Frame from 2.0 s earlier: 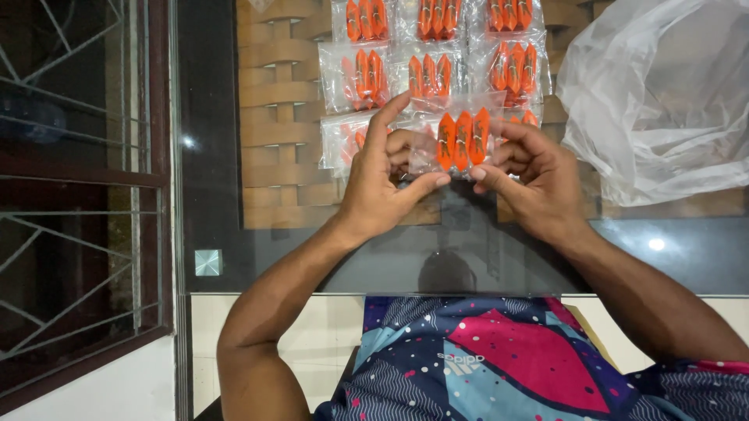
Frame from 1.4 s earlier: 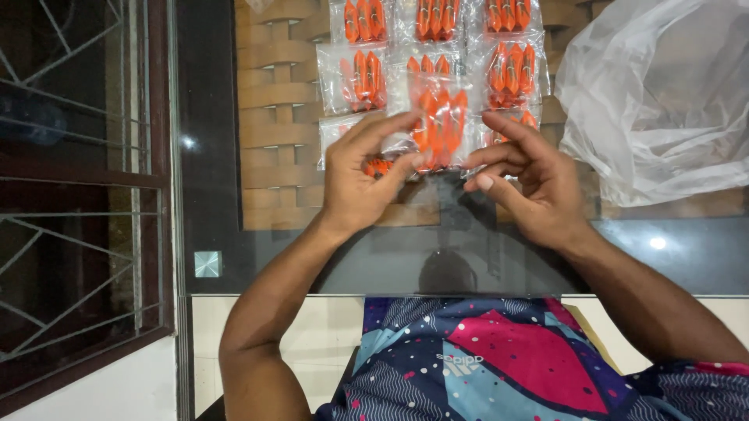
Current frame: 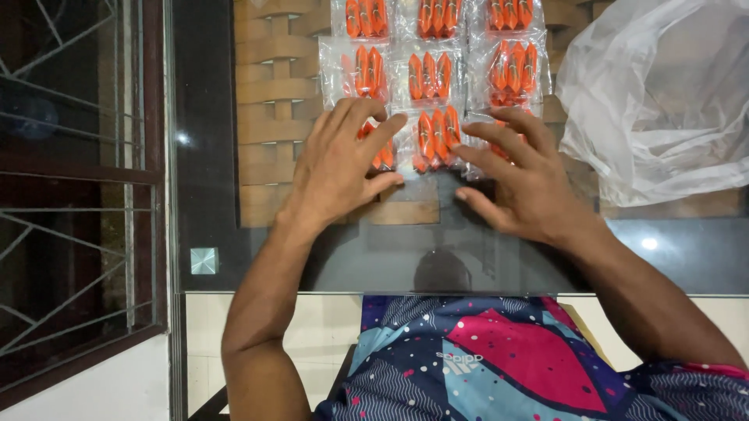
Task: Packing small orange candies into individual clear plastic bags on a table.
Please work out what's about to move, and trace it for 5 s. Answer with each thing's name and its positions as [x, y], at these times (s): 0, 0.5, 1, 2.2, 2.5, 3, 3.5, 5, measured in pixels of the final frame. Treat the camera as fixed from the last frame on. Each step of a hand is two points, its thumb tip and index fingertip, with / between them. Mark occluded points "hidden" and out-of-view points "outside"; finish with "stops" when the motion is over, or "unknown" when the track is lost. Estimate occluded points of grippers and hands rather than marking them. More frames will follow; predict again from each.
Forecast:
clear plastic packet of three orange pieces: [501, 140] [501, 140] [501, 140] [503, 143] [505, 147] [519, 142] [498, 137] [457, 126]
left hand: [398, 180]/[403, 121] [366, 179]/[386, 123] [401, 187]/[403, 135] [431, 181]/[446, 160] [431, 183]/[444, 158] [442, 184]/[445, 154] [458, 153]/[455, 141] [428, 125]/[435, 115]
right hand: [454, 186]/[455, 151] [448, 198]/[444, 164] [473, 167]/[481, 142] [500, 170]/[512, 114] [499, 185]/[518, 103] [505, 174]/[534, 116] [477, 185]/[517, 104] [545, 116]/[547, 120]

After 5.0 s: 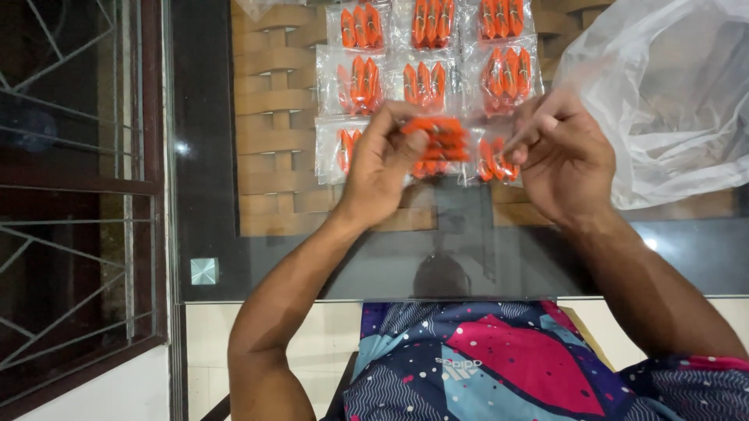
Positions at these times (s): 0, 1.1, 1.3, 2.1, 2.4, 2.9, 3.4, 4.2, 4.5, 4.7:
clear plastic packet of three orange pieces: [451, 137] [437, 131] [440, 131] [438, 130] [439, 131] [437, 136] [441, 139] [440, 133] [437, 125] [433, 120]
left hand: [423, 135]/[430, 125] [403, 143]/[397, 128] [407, 143]/[399, 129] [402, 144]/[392, 127] [403, 145]/[394, 126] [407, 150]/[399, 136] [415, 155]/[405, 137] [410, 152]/[403, 131] [404, 142]/[386, 101] [400, 140]/[369, 89]
right hand: [537, 124]/[540, 127] [520, 119]/[535, 106] [529, 112]/[532, 119] [514, 126]/[557, 106] [518, 125]/[559, 105] [492, 163]/[495, 131] [489, 156]/[487, 141] [503, 139]/[513, 114] [525, 125]/[532, 100] [516, 127]/[509, 107]

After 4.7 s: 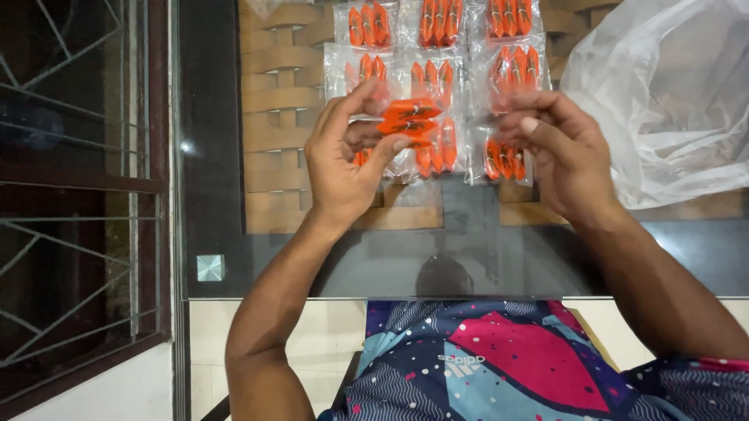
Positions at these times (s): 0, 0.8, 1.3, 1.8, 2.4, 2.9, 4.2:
clear plastic packet of three orange pieces: [439, 118] [441, 133] [445, 140] [447, 148] [436, 143] [450, 142] [453, 170]
left hand: [405, 137]/[375, 87] [376, 125]/[370, 105] [412, 168]/[392, 119] [404, 176]/[376, 126] [396, 137]/[385, 117] [358, 125]/[352, 109] [441, 171]/[437, 138]
right hand: [522, 125]/[515, 105] [480, 162]/[492, 115] [506, 147]/[492, 111] [490, 160]/[483, 128] [473, 181]/[473, 128] [470, 170]/[476, 135] [467, 214]/[446, 163]

